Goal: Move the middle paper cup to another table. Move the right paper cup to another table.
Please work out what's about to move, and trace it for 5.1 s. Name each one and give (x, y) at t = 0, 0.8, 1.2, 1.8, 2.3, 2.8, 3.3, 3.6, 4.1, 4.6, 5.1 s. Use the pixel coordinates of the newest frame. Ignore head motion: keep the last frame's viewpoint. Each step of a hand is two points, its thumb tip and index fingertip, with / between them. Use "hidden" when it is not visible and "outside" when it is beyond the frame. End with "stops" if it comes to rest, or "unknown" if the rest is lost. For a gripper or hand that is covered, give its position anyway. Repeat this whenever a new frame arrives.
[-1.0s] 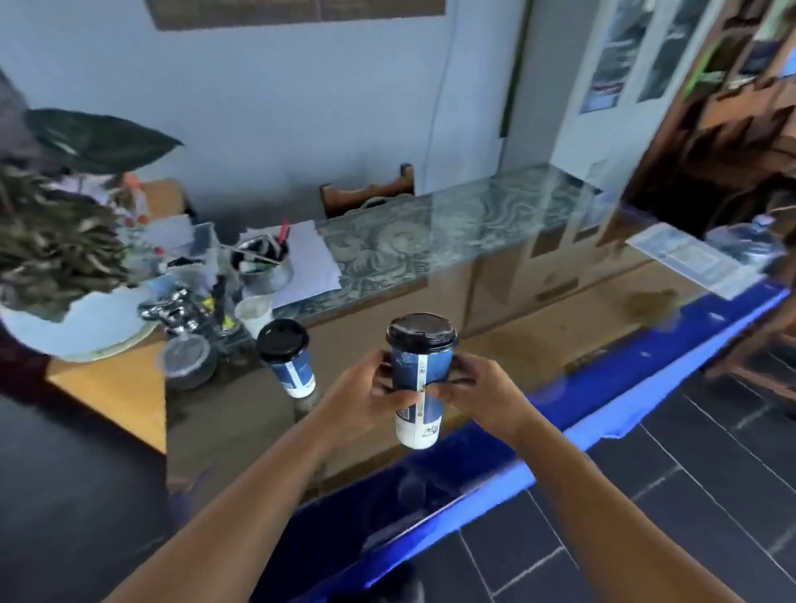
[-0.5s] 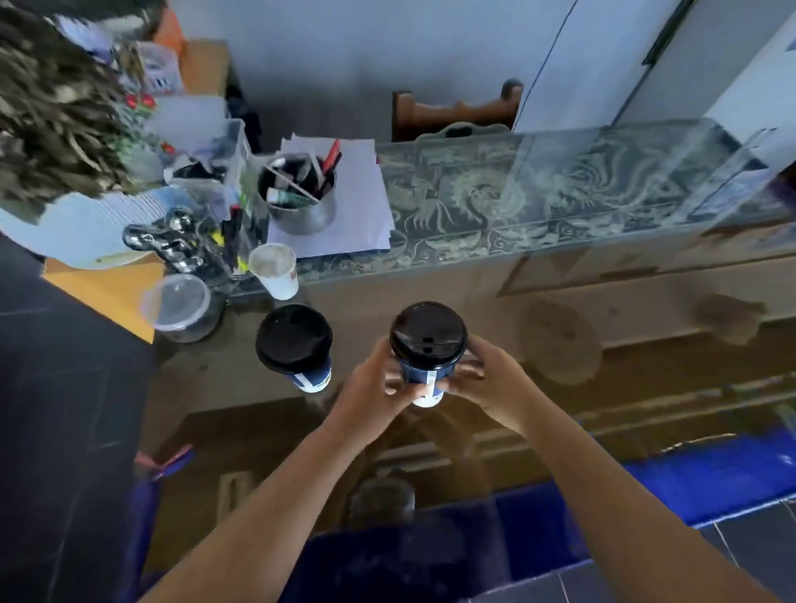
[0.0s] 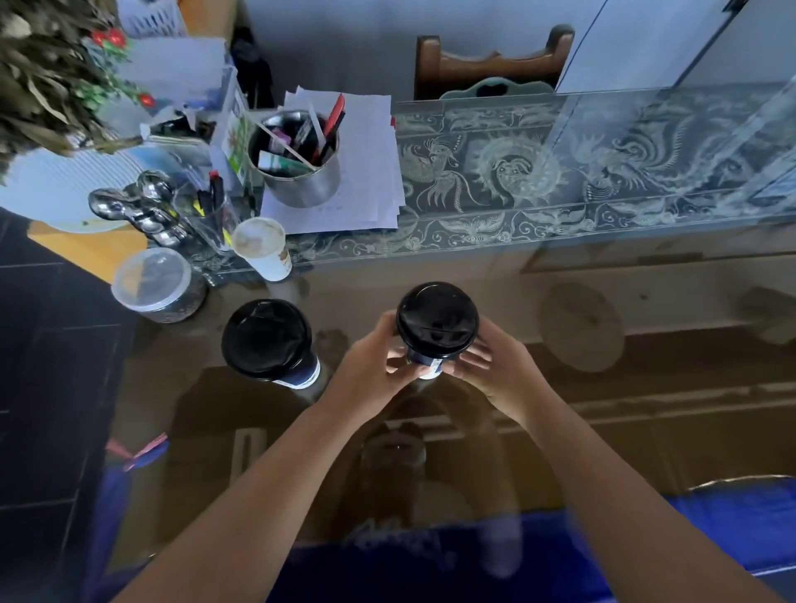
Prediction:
left hand: (430, 367)/(413, 319) (430, 369)/(414, 325) (423, 381)/(406, 326) (310, 544)/(276, 472) outside unknown
right hand: (440, 369)/(441, 321) (443, 373)/(448, 328) (450, 385)/(456, 339) (391, 533)/(410, 484) outside unknown

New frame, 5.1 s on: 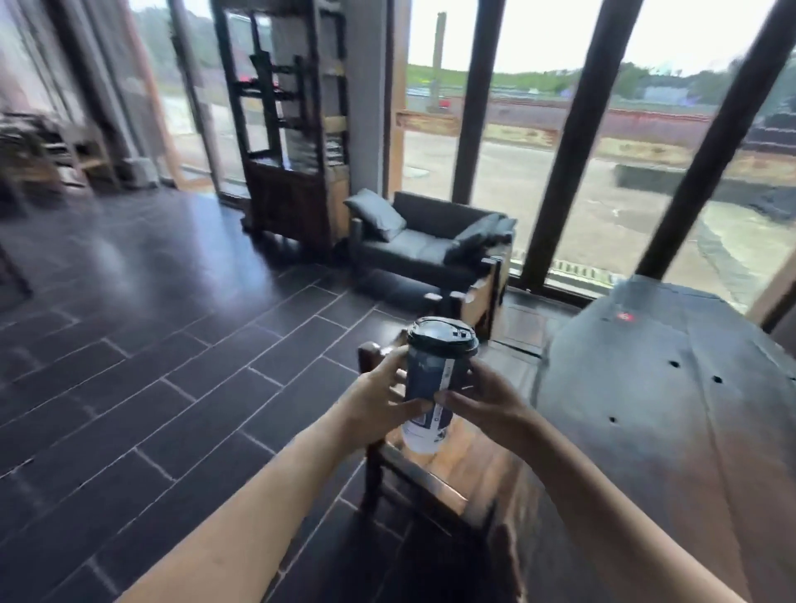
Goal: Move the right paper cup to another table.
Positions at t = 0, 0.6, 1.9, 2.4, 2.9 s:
blue paper cup with black lid: (434, 384) (55, 413) outside outside outside
left hand: (425, 405)/(426, 358) (47, 429)/(22, 388) outside outside outside
right hand: (432, 393)/(438, 367) (47, 410)/(62, 394) outside outside outside

